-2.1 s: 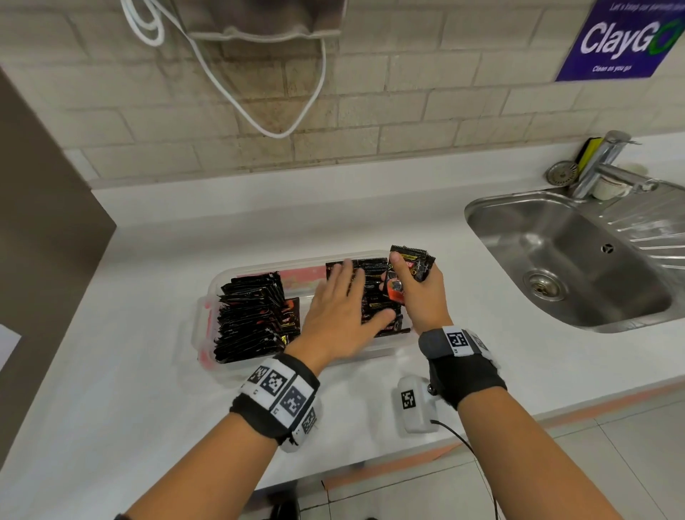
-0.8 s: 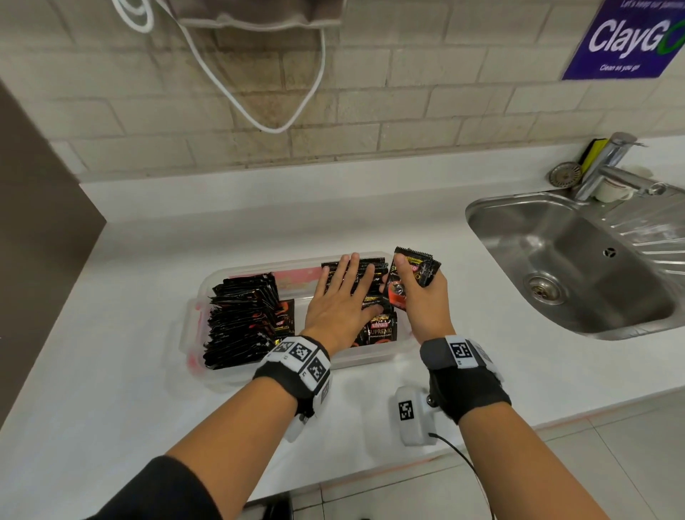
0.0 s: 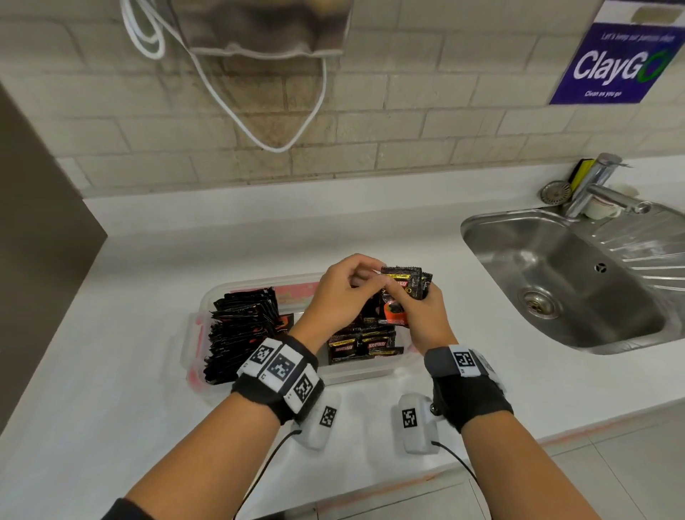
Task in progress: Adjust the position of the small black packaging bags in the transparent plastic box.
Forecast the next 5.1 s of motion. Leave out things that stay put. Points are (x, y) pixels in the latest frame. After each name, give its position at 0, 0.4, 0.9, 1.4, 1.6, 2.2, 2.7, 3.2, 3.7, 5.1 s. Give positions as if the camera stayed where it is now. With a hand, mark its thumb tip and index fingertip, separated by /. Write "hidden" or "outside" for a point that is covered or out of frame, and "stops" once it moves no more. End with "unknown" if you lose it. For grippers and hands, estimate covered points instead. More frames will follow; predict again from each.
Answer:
bunch of black coffee sachets: (405, 289) (404, 288) (406, 291) (406, 292) (405, 291) (398, 295) (412, 289) (411, 293) (410, 294) (405, 313)
black coffee sachet: hidden hidden (349, 331) (348, 345) (348, 344) hidden hidden hidden hidden hidden
black coffee sachet: hidden hidden hidden hidden hidden hidden (383, 303) (384, 335) (390, 344) hidden
left hand: (385, 275)/(387, 266) (383, 298)/(383, 274) (342, 318)/(344, 307) (338, 348)/(339, 351) (337, 348)/(338, 356) (379, 284)/(375, 266) (368, 290)/(366, 276) (378, 335)/(378, 321) (383, 343)/(385, 339) (352, 301)/(348, 286)
right hand: (388, 277)/(386, 279) (385, 280)/(386, 275) (411, 263)/(388, 283) (409, 265)/(389, 284) (409, 265)/(389, 283) (421, 264)/(383, 286) (426, 265)/(392, 279) (430, 263)/(393, 277) (428, 265)/(392, 279) (401, 304)/(393, 292)

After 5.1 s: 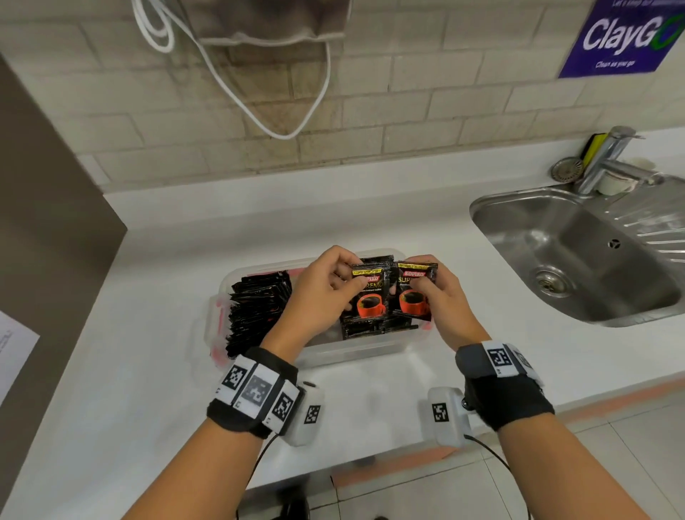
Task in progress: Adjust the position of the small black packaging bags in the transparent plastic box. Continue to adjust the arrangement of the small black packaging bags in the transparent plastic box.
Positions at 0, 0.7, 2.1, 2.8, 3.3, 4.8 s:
bunch of black coffee sachets: (415, 288) (400, 308) hidden hidden hidden hidden
black coffee sachet: (369, 293) (365, 319) hidden hidden hidden hidden
left hand: (363, 278)/(359, 264) (355, 316)/(360, 318) (391, 309)/(342, 265) (383, 299)/(327, 253) (360, 279)/(323, 252) (351, 265)/(333, 266)
right hand: (411, 280)/(403, 268) (399, 297)/(393, 293) (385, 330)/(381, 287) (362, 330)/(350, 274) (355, 322)/(345, 266) (358, 334)/(345, 268)

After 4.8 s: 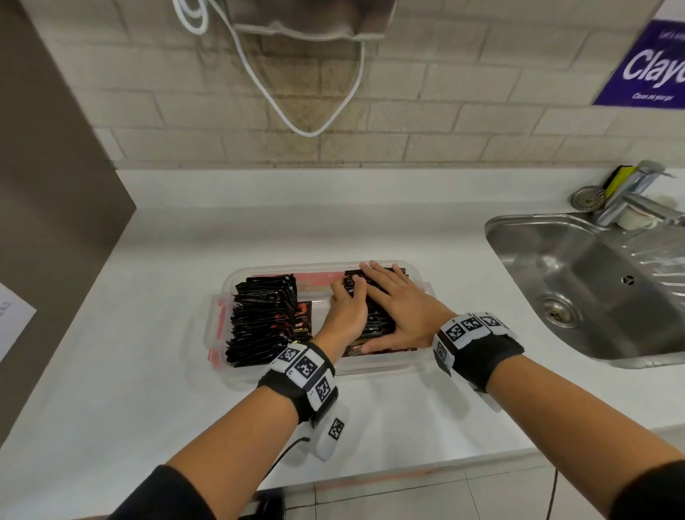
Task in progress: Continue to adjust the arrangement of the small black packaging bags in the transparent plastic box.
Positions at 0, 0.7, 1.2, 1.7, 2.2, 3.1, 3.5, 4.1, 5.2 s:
thick bunch of black coffee sachets: hidden hidden hidden hidden (275, 340) (274, 339) (268, 327) (303, 288) (376, 268)
left hand: (361, 273)/(341, 271) (364, 271)/(341, 275) (279, 329)/(291, 320) (264, 360)/(268, 334) (273, 352)/(276, 330) (276, 355)/(277, 336) (268, 343)/(272, 332) (298, 273)/(314, 267) (341, 252)/(347, 232)
right hand: (362, 346)/(355, 276) (361, 347)/(357, 272) (298, 352)/(297, 319) (280, 356)/(285, 335) (281, 348)/(284, 332) (285, 331)/(284, 331) (285, 316)/(287, 315) (301, 297)/(318, 258) (360, 270)/(355, 257)

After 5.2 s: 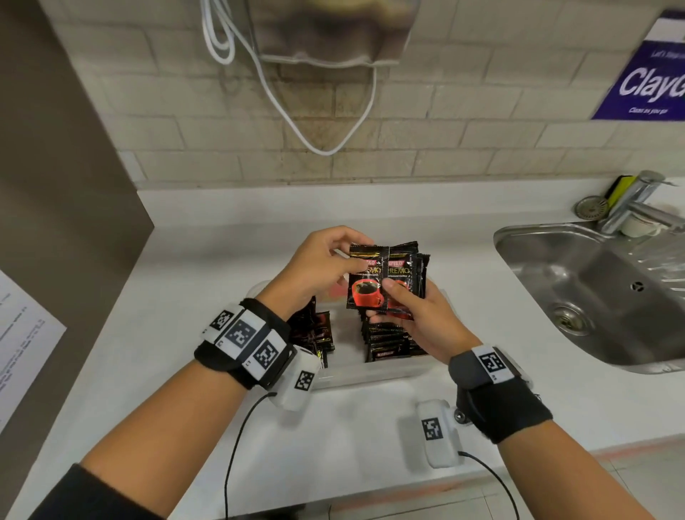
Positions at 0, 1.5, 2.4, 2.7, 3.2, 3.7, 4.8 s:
thick bunch of black coffee sachets: (400, 279) (441, 283) (453, 286) (451, 287) (451, 286) (451, 287) (449, 257)
black coffee sachet: (367, 278) (354, 300) (354, 300) (354, 300) (354, 300) hidden hidden
black coffee sachet: hidden hidden (400, 259) (364, 273) (355, 283) (351, 302) (351, 301)
left hand: (365, 263)/(371, 244) (363, 259)/(366, 257) (386, 245)/(388, 239) (354, 258)/(355, 253) (344, 271)/(344, 265) (337, 282)/(342, 283) (407, 278)/(400, 277)
right hand: (385, 281)/(378, 269) (422, 287)/(422, 282) (440, 276)/(431, 274) (437, 278)/(429, 277) (433, 281)/(430, 281) (434, 281)/(430, 281) (432, 254)/(428, 251)

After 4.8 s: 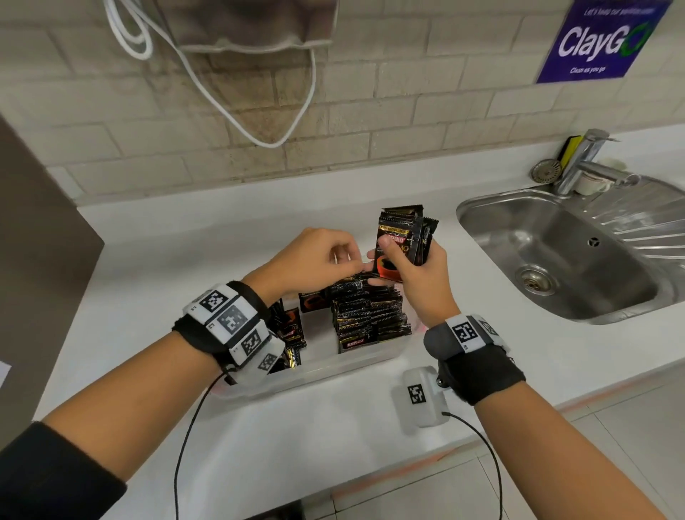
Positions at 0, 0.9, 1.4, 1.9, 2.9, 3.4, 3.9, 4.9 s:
thick bunch of black coffee sachets: (402, 239) (401, 240) (409, 259) (405, 271) (401, 274) (403, 269) (405, 267) (392, 281)
black coffee sachet: hidden (378, 253) (317, 266) (310, 284) (315, 298) (311, 300) (311, 300) hidden
black coffee sachet: hidden hidden hidden hidden hidden (379, 270) (330, 269) (315, 297)
left hand: (365, 265)/(358, 265) (372, 237)/(371, 215) (307, 252)/(315, 247) (293, 271)/(298, 265) (324, 276)/(312, 271) (375, 262)/(370, 250) (319, 253)/(321, 246) (300, 281)/(303, 274)
right hand: (385, 238)/(383, 236) (366, 247)/(372, 229) (395, 258)/(387, 258) (390, 274)/(385, 271) (386, 280)/(385, 273) (372, 276)/(374, 266) (399, 260)/(386, 269) (380, 277)/(377, 270)

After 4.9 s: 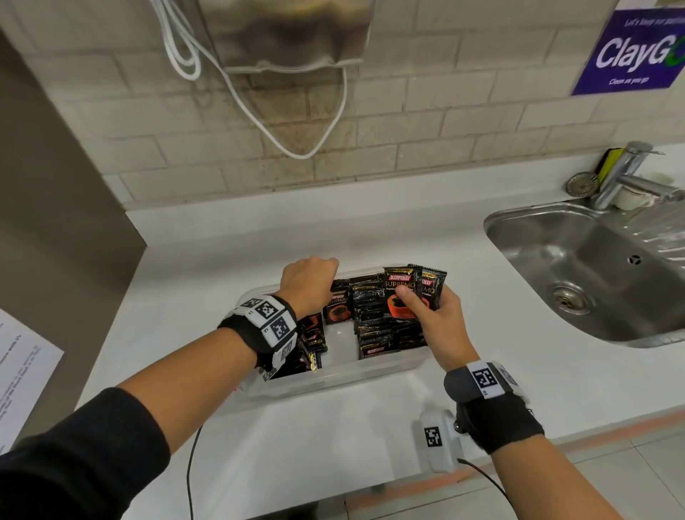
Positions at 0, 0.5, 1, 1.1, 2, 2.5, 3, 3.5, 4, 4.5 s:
black coffee sachet: hidden (394, 283) (370, 280) (356, 278) (339, 309) (336, 310) (336, 310) hidden hidden hidden
black coffee sachet: hidden hidden hidden hidden (420, 303) (418, 299) (369, 280) (331, 308) (339, 307) (340, 308)
left hand: (324, 287)/(327, 280) (383, 264)/(383, 255) (367, 267)/(365, 259) (352, 265)/(351, 258) (329, 290)/(332, 288) (391, 275)/(389, 271) (364, 271)/(363, 262) (314, 292)/(317, 289) (323, 292)/(324, 289) (326, 290)/(325, 283)
right hand: (403, 286)/(400, 279) (393, 276)/(390, 265) (402, 273)/(390, 281) (412, 274)/(398, 281) (416, 297)/(406, 296) (412, 303)/(403, 291) (381, 296)/(376, 274) (351, 330)/(356, 287) (348, 337)/(358, 283) (352, 337)/(355, 288)

